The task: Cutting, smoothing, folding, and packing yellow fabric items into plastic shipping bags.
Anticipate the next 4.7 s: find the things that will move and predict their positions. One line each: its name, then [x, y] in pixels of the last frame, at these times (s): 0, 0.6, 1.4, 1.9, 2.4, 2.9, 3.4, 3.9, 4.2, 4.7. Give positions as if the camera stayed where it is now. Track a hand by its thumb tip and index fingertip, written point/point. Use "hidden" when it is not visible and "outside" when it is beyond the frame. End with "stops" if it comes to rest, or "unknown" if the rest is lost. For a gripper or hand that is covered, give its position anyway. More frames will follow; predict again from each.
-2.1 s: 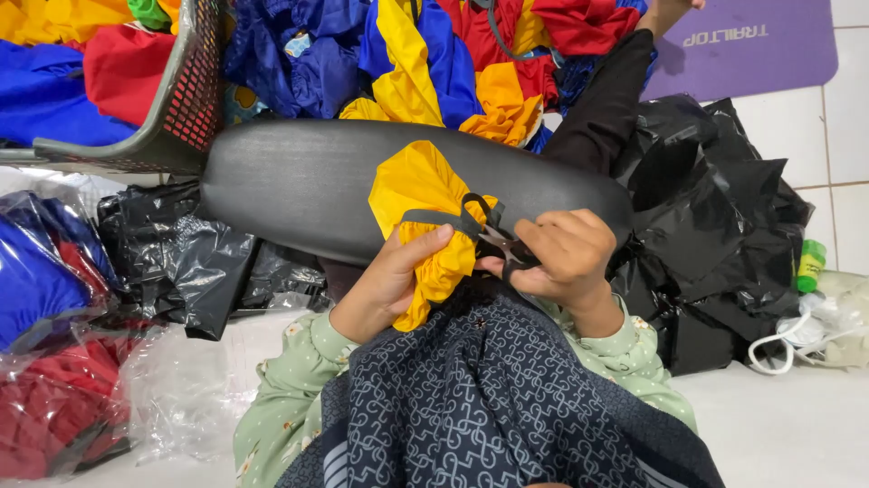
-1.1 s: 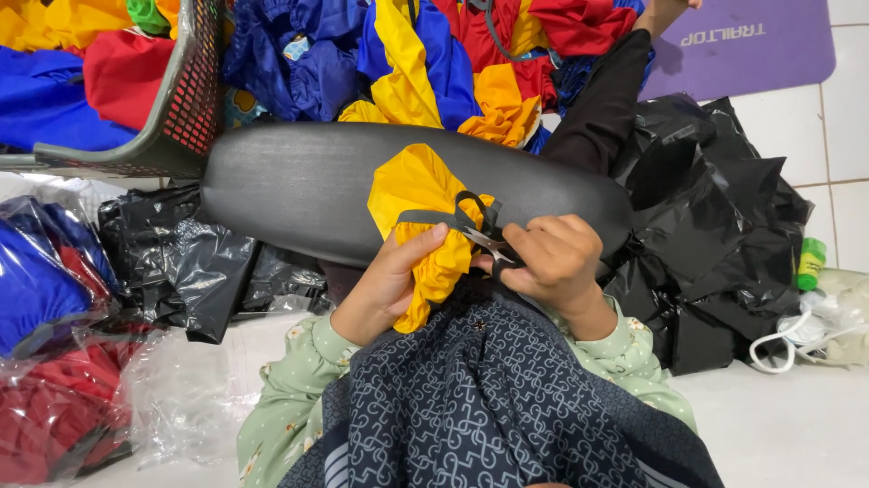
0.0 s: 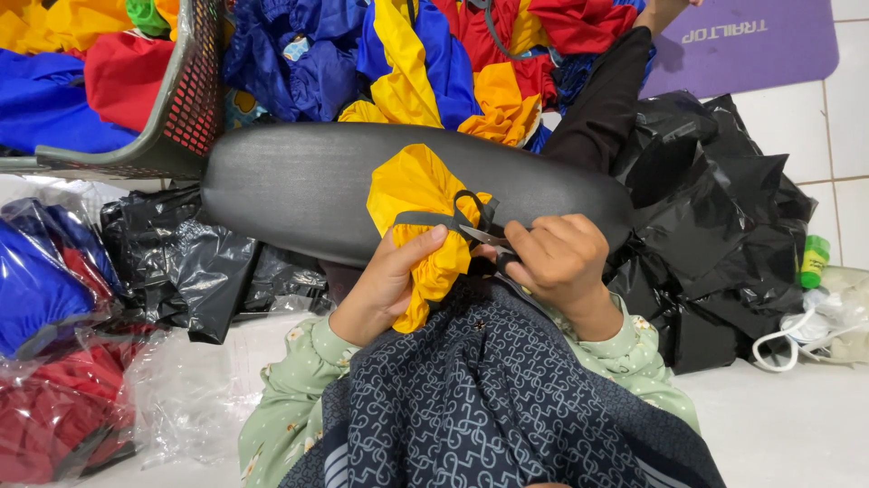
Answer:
yellow fabric cover with grey elastic trim: [420, 225] [417, 227] [452, 177] [420, 165] [421, 171] [451, 165] [523, 168] [565, 170] [556, 175] [552, 178]
black-handled scissors: [496, 244] [523, 244] [506, 235] [484, 171] [500, 232] [496, 243] [526, 254] [550, 252] [597, 251] [561, 280]
left hand: [448, 230]/[459, 212] [444, 239]/[438, 235] [391, 269]/[404, 243] [355, 242]/[357, 213] [421, 254]/[423, 239] [460, 261]/[482, 221] [496, 249]/[515, 206] [558, 274]/[595, 224] [548, 294]/[570, 182] [518, 240]/[525, 190]
right hand: [501, 248]/[508, 226] [486, 244]/[523, 223] [480, 219]/[490, 193] [461, 187]/[472, 163] [483, 241]/[491, 214] [470, 255]/[485, 243] [493, 283]/[510, 250] [525, 283]/[530, 268] [569, 284]/[554, 277] [535, 289]/[536, 269]

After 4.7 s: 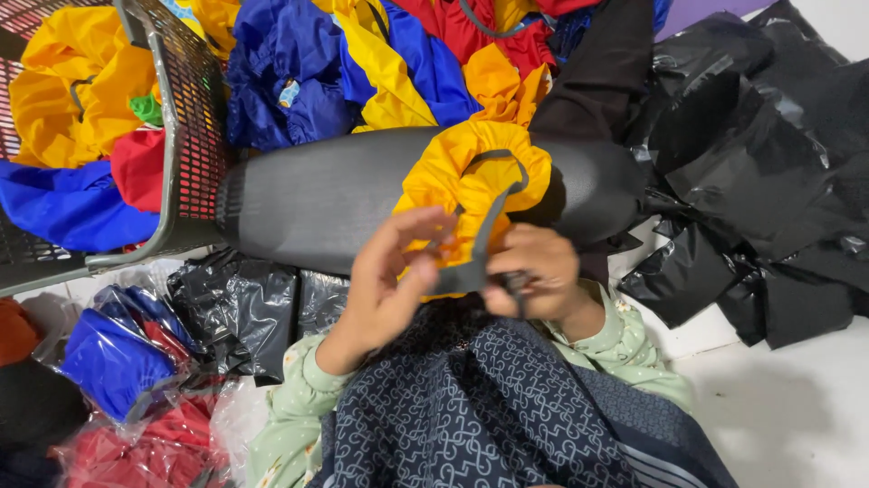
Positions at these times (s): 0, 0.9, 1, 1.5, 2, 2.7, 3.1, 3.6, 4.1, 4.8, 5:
yellow fabric cover with grey elastic trim: [472, 190] [418, 216] [417, 220] [375, 226] [422, 216] [459, 202] [428, 139] [401, 126] [413, 184] [462, 178] [465, 183]
black-handled scissors: [515, 286] [482, 250] [487, 252] [356, 261] [339, 338] hidden hidden hidden hidden hidden hidden
left hand: [441, 262]/[445, 209] [401, 281]/[422, 257] [408, 316]/[414, 270] [344, 251]/[372, 229] [340, 329]/[339, 333] [356, 276]/[356, 272] [268, 228]/[225, 219] [249, 225]/[242, 221] [279, 241]/[267, 234] [329, 254]/[344, 259] [325, 259]/[332, 262]
right hand: [486, 301]/[489, 279] [472, 286]/[468, 248] [490, 281]/[483, 232] [400, 298]/[390, 275] [482, 187]/[472, 168] [556, 183]/[563, 142] [600, 88]/[631, 37] [567, 143]/[576, 110] [594, 257]/[556, 214] [613, 177]/[623, 165] [682, 161]/[686, 155]

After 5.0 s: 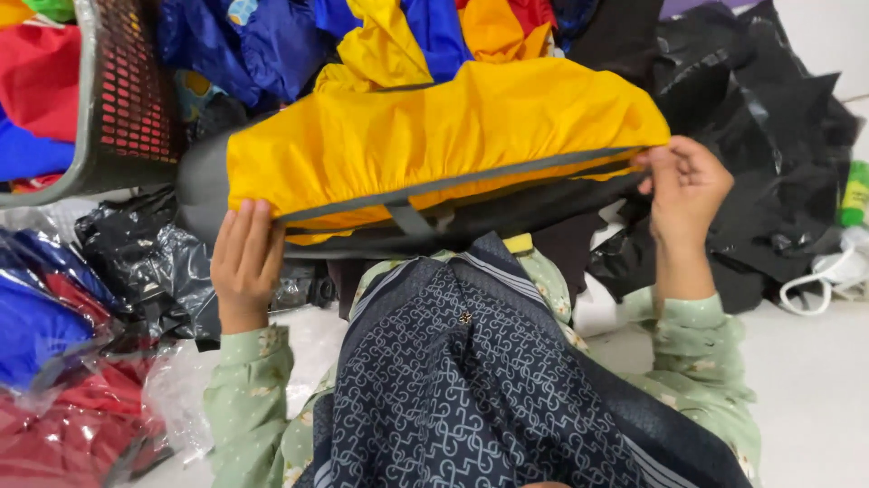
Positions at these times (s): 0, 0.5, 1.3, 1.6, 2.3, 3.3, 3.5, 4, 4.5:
yellow fabric cover with grey elastic trim: [445, 142] [451, 145] [431, 159] [425, 154] [416, 165] [425, 168] [428, 160] [427, 163] [415, 175]
yellow sponge: [517, 244] [520, 251] [645, 225] [555, 236] [586, 170] [519, 217] [655, 137] [493, 195] [532, 147]
left hand: [277, 216]/[285, 220] [458, 241]/[470, 220] [475, 243]/[492, 227] [479, 230]/[483, 236] [508, 232]/[530, 208] [508, 229]/[525, 205] [502, 228]/[526, 216] [506, 227]/[514, 223] [507, 233]/[516, 229]
right hand: [657, 146]/[662, 140] [524, 259]/[507, 249] [659, 237]/[659, 228] [544, 261]/[559, 252] [583, 182]/[607, 161] [530, 222]/[534, 210] [642, 151]/[664, 147] [501, 200]/[510, 182] [541, 161]/[555, 155]

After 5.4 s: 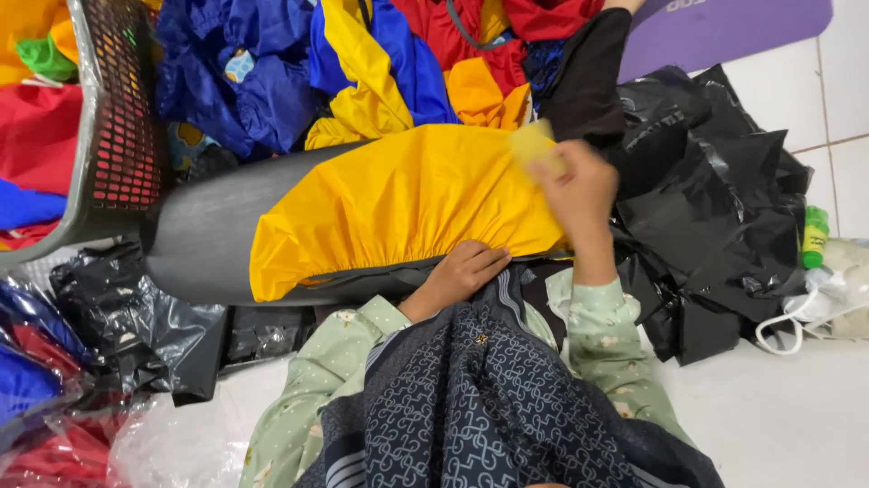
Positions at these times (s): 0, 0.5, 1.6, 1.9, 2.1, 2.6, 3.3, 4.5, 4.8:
yellow fabric cover with grey elastic trim: [414, 201] [422, 196] [407, 210] [411, 209] [414, 211] [422, 201] [428, 219] [407, 268] [410, 248]
yellow sponge: [535, 146] [450, 226] [415, 185] [397, 232] [433, 148] [398, 211] [410, 243] [374, 268] [394, 249]
long black bolster cushion: [373, 224] [373, 224] [373, 224] [373, 224] [373, 224] [373, 224] [403, 220] [398, 250] [392, 234]
left hand: [503, 261]/[513, 254] [452, 258]/[449, 247] [433, 264]/[434, 246] [433, 272]/[437, 254] [436, 277]/[442, 255] [423, 270]/[422, 241] [395, 242]/[384, 239] [354, 265]/[345, 259] [376, 248]/[368, 242]
right hand: [528, 170]/[549, 159] [461, 232]/[467, 216] [418, 196]/[431, 182] [406, 235]/[409, 221] [433, 163]/[448, 151] [410, 220]/[414, 205] [616, 136]/[586, 135] [531, 270]/[556, 201] [540, 233]/[558, 164]

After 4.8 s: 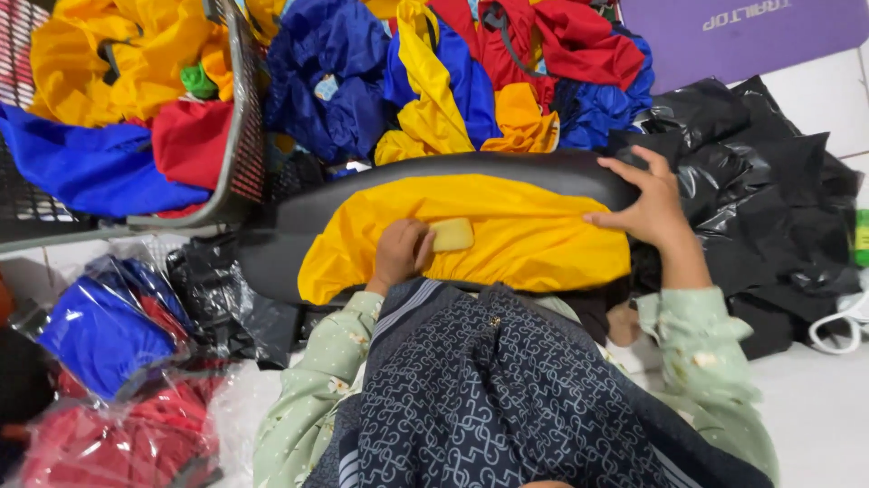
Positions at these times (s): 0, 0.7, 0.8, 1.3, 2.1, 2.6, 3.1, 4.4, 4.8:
yellow fabric cover with grey elastic trim: [464, 233] [444, 210] [437, 208] [432, 202] [424, 204] [423, 208] [418, 207] [436, 200] [436, 200]
yellow sponge: [449, 235] [449, 225] [394, 192] [323, 192] [274, 226] [267, 224] [365, 196] [409, 205] [388, 185]
long black bolster cushion: [448, 221] [414, 213] stops
left hand: [433, 233]/[426, 228] [431, 233]/[428, 231] [369, 207]/[375, 215] [306, 205]/[313, 217] [257, 239]/[265, 254] [249, 241]/[255, 249] [342, 198]/[343, 206] [389, 209]/[383, 210] [369, 196]/[364, 196]
right hand: [585, 219]/[602, 157] [487, 232]/[486, 176] [489, 231]/[485, 179] [488, 229]/[483, 178] [487, 226]/[480, 177] [485, 229]/[480, 181] [484, 229]/[478, 181] [484, 222]/[487, 176] [484, 224]/[489, 177]

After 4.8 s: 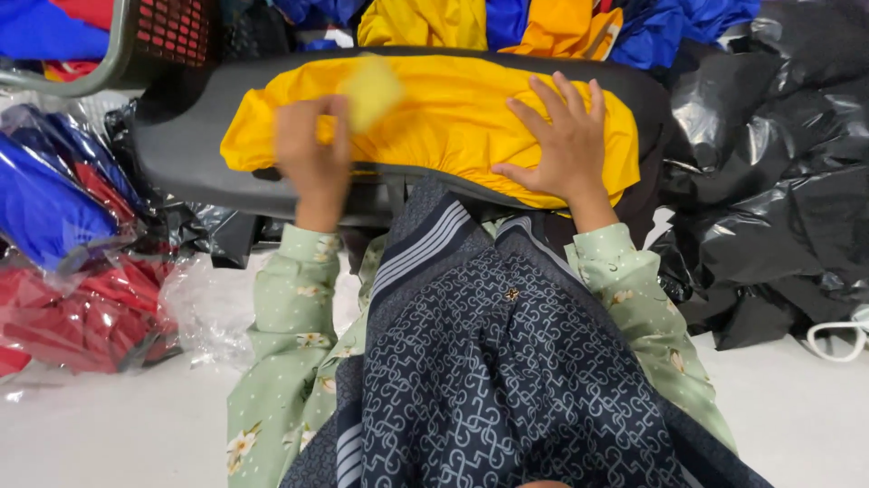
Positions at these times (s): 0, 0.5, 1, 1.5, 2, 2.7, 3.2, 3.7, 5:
yellow fabric cover with grey elastic trim: [434, 119] [458, 129] [464, 134] [478, 141] [486, 138] [484, 131] [479, 129] [481, 131] [474, 131]
yellow sponge: [369, 94] [419, 131] [472, 86] [444, 180] [441, 175] [510, 80] [427, 150] [435, 165] [662, 65]
long black bolster cushion: [402, 136] [402, 136] [402, 136] [402, 136] [402, 136] [402, 136] [402, 136] [402, 136] [462, 133]
left hand: [343, 106]/[335, 105] [394, 145]/[394, 133] [425, 178]/[418, 145] [417, 180]/[409, 143] [421, 185]/[407, 143] [422, 183]/[408, 142] [415, 179]/[405, 144] [413, 180]/[405, 143] [257, 148]/[218, 120]
right hand: [488, 163]/[509, 100] [472, 128]/[469, 88] [465, 115]/[483, 98] [448, 197]/[445, 188] [460, 184]/[461, 184] [512, 105]/[524, 110] [440, 157]/[440, 156] [451, 164]/[449, 164] [666, 80]/[675, 73]

